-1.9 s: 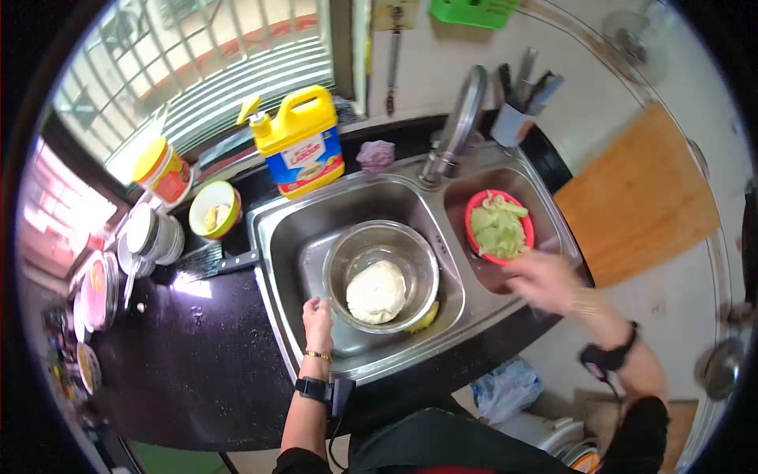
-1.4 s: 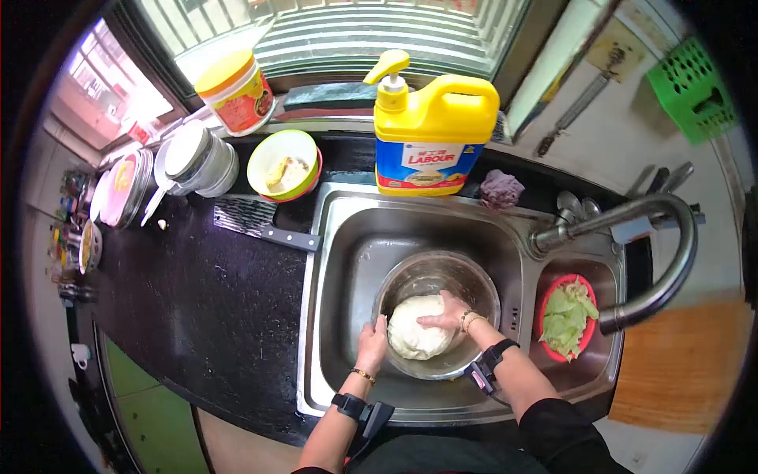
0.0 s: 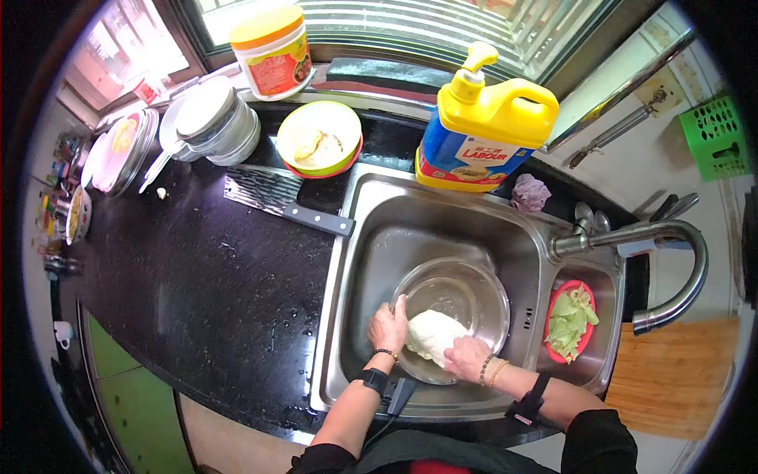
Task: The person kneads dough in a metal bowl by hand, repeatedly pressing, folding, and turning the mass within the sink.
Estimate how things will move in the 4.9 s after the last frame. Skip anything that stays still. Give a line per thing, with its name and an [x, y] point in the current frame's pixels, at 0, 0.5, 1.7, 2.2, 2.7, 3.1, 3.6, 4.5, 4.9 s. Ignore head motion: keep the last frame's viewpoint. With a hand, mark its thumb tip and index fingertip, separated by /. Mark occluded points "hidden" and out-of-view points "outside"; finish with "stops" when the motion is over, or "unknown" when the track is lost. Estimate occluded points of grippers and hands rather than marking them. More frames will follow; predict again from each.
white dough ball: [435, 335] [438, 333] [438, 338] [463, 320] [450, 331] [450, 313] [440, 325] [455, 327] [457, 334]
right hand: [448, 366]/[454, 358] [443, 361]/[450, 351] [419, 339]/[418, 312] [472, 331]/[489, 311] [444, 355]/[446, 339] [428, 326]/[426, 317] [424, 325]/[432, 307] [465, 340]/[476, 324] [469, 362]/[480, 343]

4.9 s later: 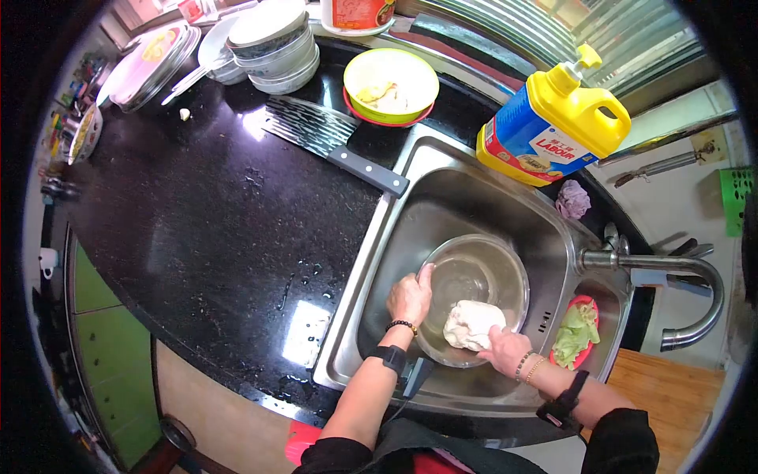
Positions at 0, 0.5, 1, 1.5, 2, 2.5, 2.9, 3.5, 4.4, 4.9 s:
white dough ball: [473, 325] [463, 310] [464, 302] [463, 309] [453, 310] [452, 318] [451, 319] [459, 302] [458, 342] [478, 321]
right hand: [483, 355]/[497, 338] [449, 334]/[464, 318] [441, 314]/[453, 292] [491, 288]/[496, 290] [462, 302]/[474, 296] [462, 338]/[476, 324] [453, 348]/[465, 328] [479, 301]/[486, 285] [454, 347]/[454, 315] [493, 321]/[498, 303]

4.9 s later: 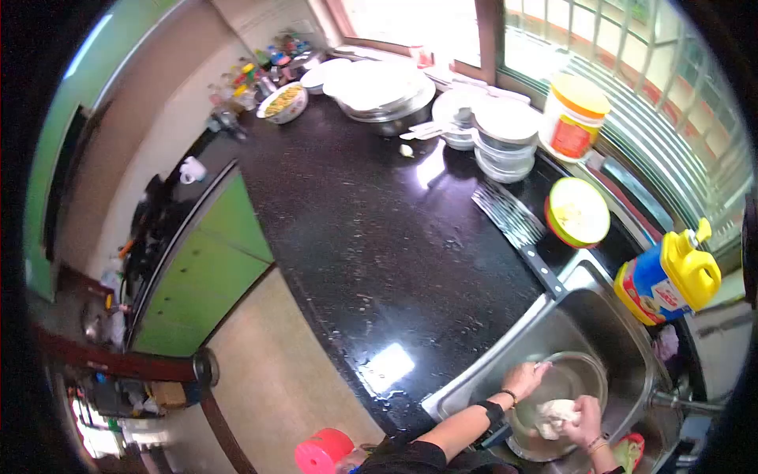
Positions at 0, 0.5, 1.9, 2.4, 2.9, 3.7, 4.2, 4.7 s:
white dough ball: [557, 417] [551, 420] [542, 406] [541, 409] [540, 413] [542, 402] [536, 409] [547, 412]
right hand: [567, 422]/[578, 408] [539, 422]/[547, 422] [566, 385]/[568, 387] [543, 405]/[558, 403] [523, 413]/[529, 420] [556, 374]/[557, 380] [530, 384]/[541, 371] [551, 420]/[557, 398]

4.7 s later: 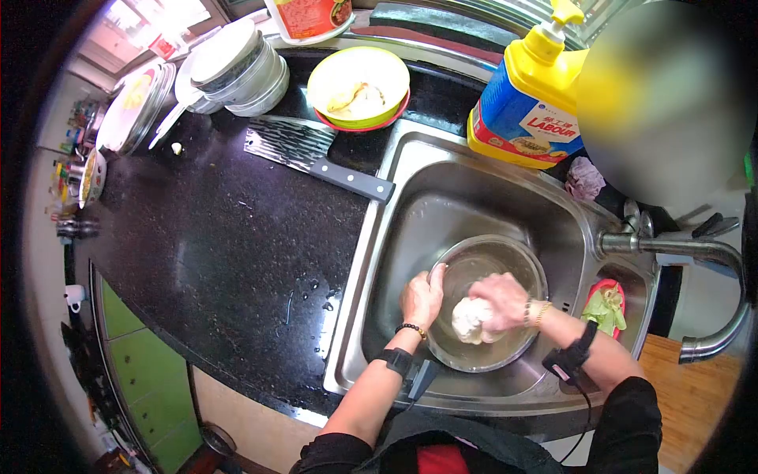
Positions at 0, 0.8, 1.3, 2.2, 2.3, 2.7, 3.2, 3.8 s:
right hand: [484, 325]/[476, 299] [493, 333]/[498, 322] [471, 310]/[474, 309] [495, 286]/[506, 284] [490, 284]/[501, 295] [476, 312]/[483, 298] [460, 344]/[460, 341] [442, 321]/[444, 321]

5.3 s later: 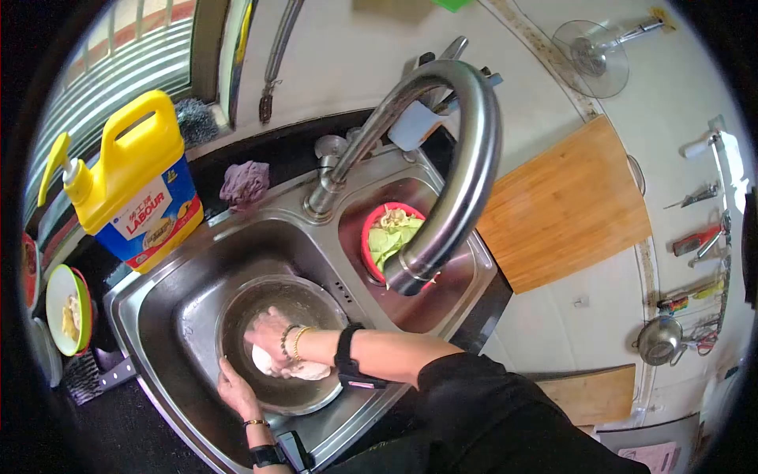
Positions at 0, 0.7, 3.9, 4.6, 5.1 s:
white dough ball: [289, 360] [303, 369] hidden hidden [275, 341]
right hand: [278, 363]/[259, 341] [310, 400]/[314, 381] unknown

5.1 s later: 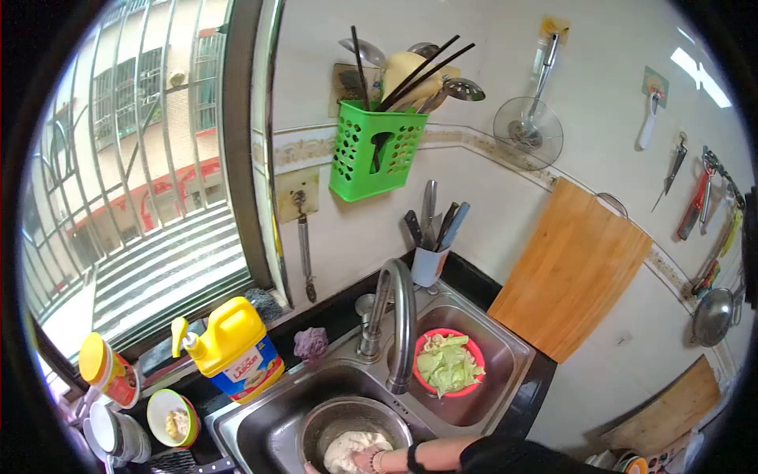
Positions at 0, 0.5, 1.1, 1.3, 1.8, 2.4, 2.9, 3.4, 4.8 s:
white dough ball: [353, 451] [365, 457] [380, 452] [386, 453] [376, 450] [371, 449] [370, 447] [362, 448] outside
right hand: [366, 473]/[363, 460] [337, 470]/[338, 463] [389, 453]/[376, 443] [409, 456]/[399, 450] [388, 453]/[384, 448] [362, 447]/[363, 447] outside/[383, 466] [358, 473]/[360, 470] outside/[366, 472]

